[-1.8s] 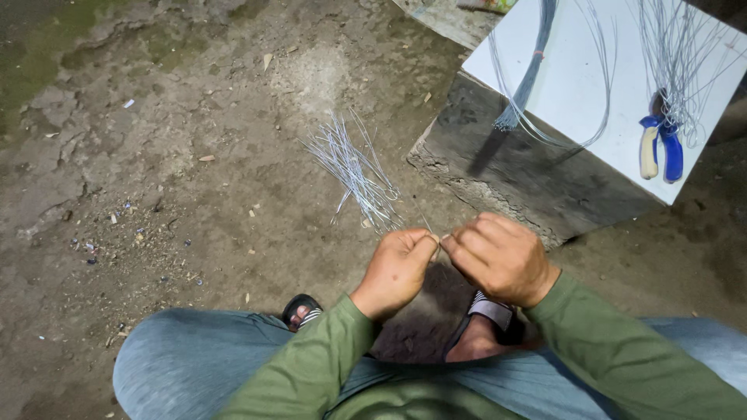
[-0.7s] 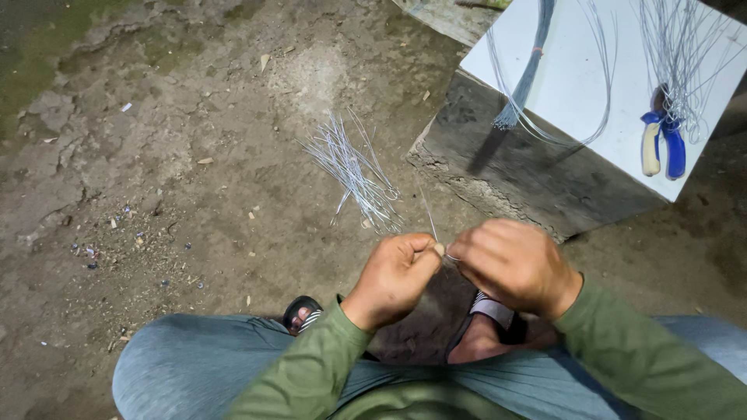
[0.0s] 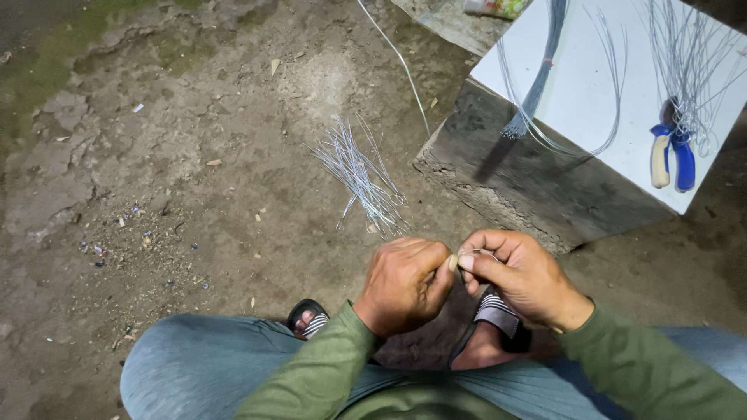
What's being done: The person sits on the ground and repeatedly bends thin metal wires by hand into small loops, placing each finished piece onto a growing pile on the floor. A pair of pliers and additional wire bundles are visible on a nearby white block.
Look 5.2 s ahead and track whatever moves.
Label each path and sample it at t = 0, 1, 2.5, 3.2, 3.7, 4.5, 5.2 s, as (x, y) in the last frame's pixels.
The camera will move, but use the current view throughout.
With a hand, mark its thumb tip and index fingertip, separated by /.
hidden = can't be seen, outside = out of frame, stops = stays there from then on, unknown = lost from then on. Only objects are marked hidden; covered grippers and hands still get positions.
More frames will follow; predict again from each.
thin metal wire: (425, 124) (456, 238) (530, 242) outside (713, 85) hidden hidden
thin metal wire: hidden hidden hidden hidden hidden (599, 151) outside
left hand: (453, 263)/(439, 272) (436, 248)/(435, 219) (476, 267)/(486, 257) (443, 246)/(441, 243) (450, 254)/(440, 253) (446, 260)/(441, 254) (467, 254)/(465, 256)
right hand: (467, 259)/(460, 264) (475, 255)/(478, 242) (581, 197)/(589, 217) outside (706, 111)/(721, 110) (609, 150)/(610, 139) outside

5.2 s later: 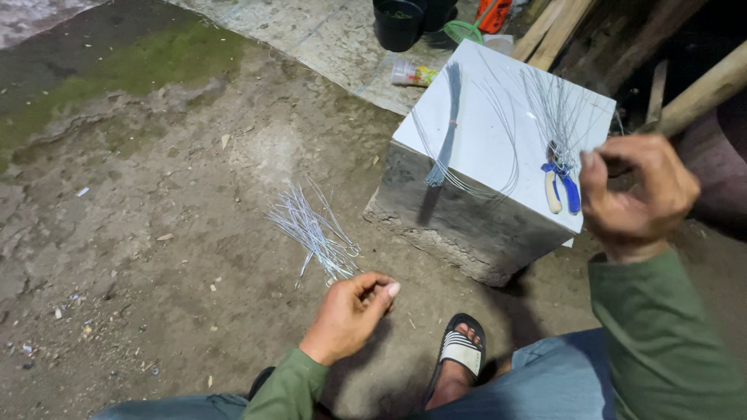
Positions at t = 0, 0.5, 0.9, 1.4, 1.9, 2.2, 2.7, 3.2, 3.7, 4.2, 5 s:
thin metal wire: (616, 126) (404, 292) (400, 279) (427, 284) (389, 254) (389, 365) (326, 369) (369, 258) (355, 286) (354, 303) (312, 290)
left hand: (396, 289)/(398, 291) (252, 237)/(256, 218) (262, 244)/(268, 235) (268, 251)/(269, 234) (257, 247)/(274, 237) (250, 244)/(262, 232) (316, 243)/(326, 236) (365, 267)/(369, 257) (338, 254)/(349, 246) (309, 248)/(324, 239) (188, 229)/(204, 216)
right hand: (587, 151)/(603, 149) (408, 300)/(408, 285) (408, 256)/(409, 226) (419, 241)/(411, 215) (402, 268)/(391, 249) (398, 313)/(382, 305) (377, 295)/(374, 276) (381, 268)/(373, 250) (373, 290)/(367, 259) (363, 308)/(359, 312) (385, 314)/(389, 311)

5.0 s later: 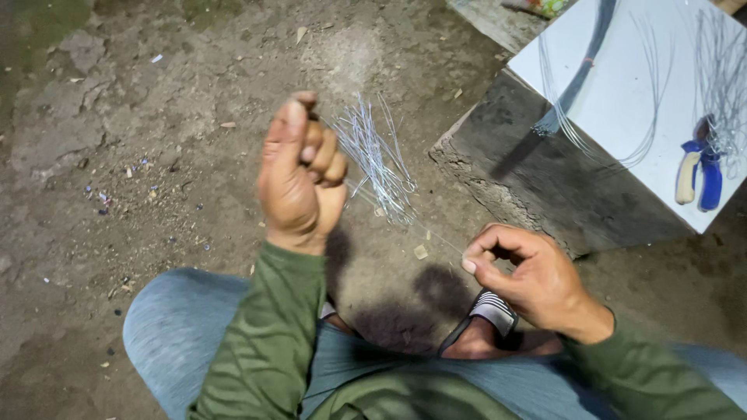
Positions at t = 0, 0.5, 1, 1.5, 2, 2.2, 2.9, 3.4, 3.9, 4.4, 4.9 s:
thin metal wire: (403, 218) (410, 224) (418, 225) (421, 218) (480, 211) (455, 211) (440, 204) (442, 217) (475, 196) (492, 248) (483, 210)
left hand: (290, 112)/(309, 101) (251, 118)/(268, 118) (253, 121)/(273, 122) (258, 117)/(276, 111) (486, 233)/(479, 207) (488, 234)/(487, 221) (480, 227)/(479, 226) (487, 236)/(474, 240) (488, 241)/(478, 257) (495, 251)/(480, 252) (486, 243)/(480, 262)
right hand: (469, 265)/(472, 263) (502, 272)/(506, 262) (510, 273)/(512, 263) (510, 261)/(510, 260) (510, 224)/(509, 227) (501, 234)/(501, 232) (499, 232)/(493, 240) (494, 246)/(493, 246) (509, 261)/(507, 240) (506, 255)/(497, 261) (511, 266)/(507, 244)

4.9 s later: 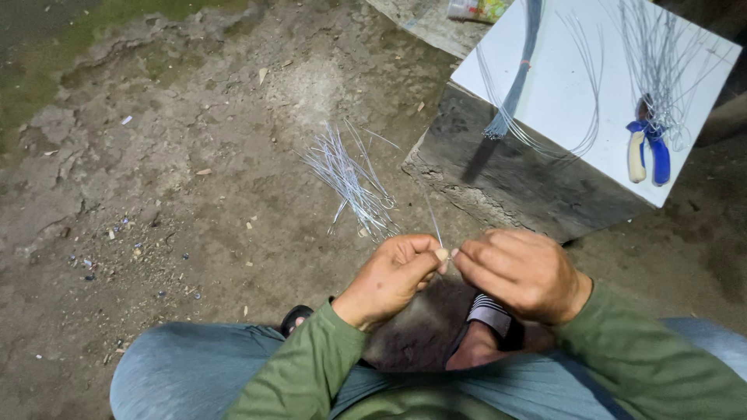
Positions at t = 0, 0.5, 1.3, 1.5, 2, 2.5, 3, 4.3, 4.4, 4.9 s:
thin metal wire: (435, 224) (448, 253) (437, 249) (444, 235) (478, 257) (543, 195) (731, 65) hidden hidden hidden
thin metal wire: hidden hidden hidden hidden hidden hidden hidden (576, 149) (576, 149) (618, 109)
left hand: (446, 254)/(443, 273) (442, 264)/(433, 263) (431, 252)/(435, 267) (427, 244)/(430, 214) (469, 268)/(463, 279) (422, 238)/(425, 235) (402, 232)/(394, 229) (419, 264)/(411, 256) (420, 266)/(412, 259) (433, 263)/(422, 261)
right hand: (469, 274)/(459, 254) (465, 254)/(461, 261) (460, 265)/(449, 248) (467, 247)/(466, 237) (487, 251)/(520, 253) outside outside (578, 156)/(581, 149) (580, 156)/(583, 148) (629, 116)/(649, 112)

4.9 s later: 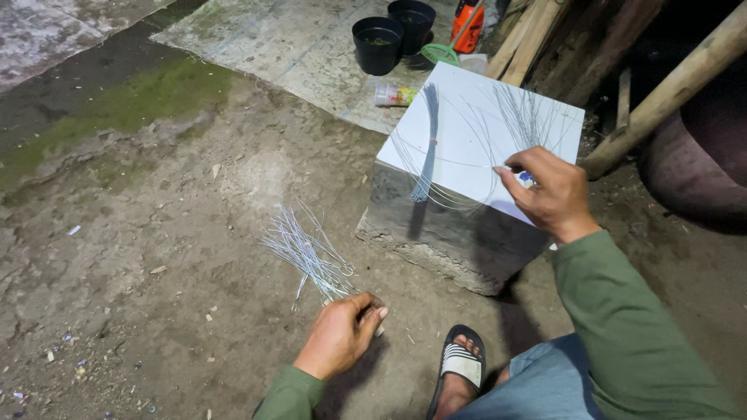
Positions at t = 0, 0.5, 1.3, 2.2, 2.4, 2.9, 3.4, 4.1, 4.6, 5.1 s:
thin metal wire: (488, 167) (417, 282) (393, 252) (380, 401) (340, 359) (358, 273) (353, 274) (356, 337) (314, 318) (318, 309)
left hand: (381, 314)/(373, 315) (286, 262)/(294, 246) (259, 271)/(266, 254) (265, 269)/(281, 260) (290, 268)/(303, 259) (351, 283)/(352, 274) (339, 277)/(349, 270) (300, 270)/(312, 265) (205, 258)/(219, 248) (126, 289)/(150, 286)
right hand: (497, 171)/(509, 167) (413, 288)/(421, 276) (403, 262)/(391, 242) (380, 330)/(362, 320) (372, 360)/(358, 357) (372, 283)/(364, 259) (368, 298)/(360, 269) (361, 329)/(357, 333) (384, 327)/(383, 320) (413, 313)/(414, 301)

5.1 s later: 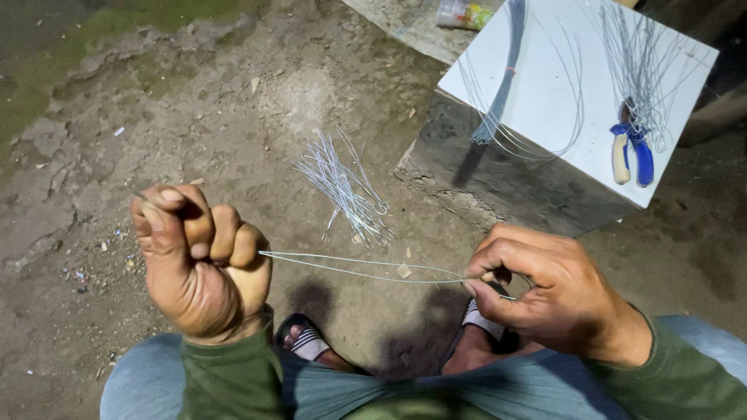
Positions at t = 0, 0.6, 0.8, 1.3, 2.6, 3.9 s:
thin metal wire: (364, 267) (369, 258) (371, 243) (439, 229) (386, 232) (455, 251)
left hand: (149, 212)/(175, 214) (159, 207)/(182, 208) (184, 201)/(208, 196) (431, 254)/(423, 229) (413, 248)/(416, 245) (445, 257)/(431, 267)
right hand: (473, 287)/(476, 273) (479, 276)/(479, 270) (469, 259)/(467, 261) (459, 232)/(461, 229) (432, 248)/(431, 254) (467, 257)/(460, 266)

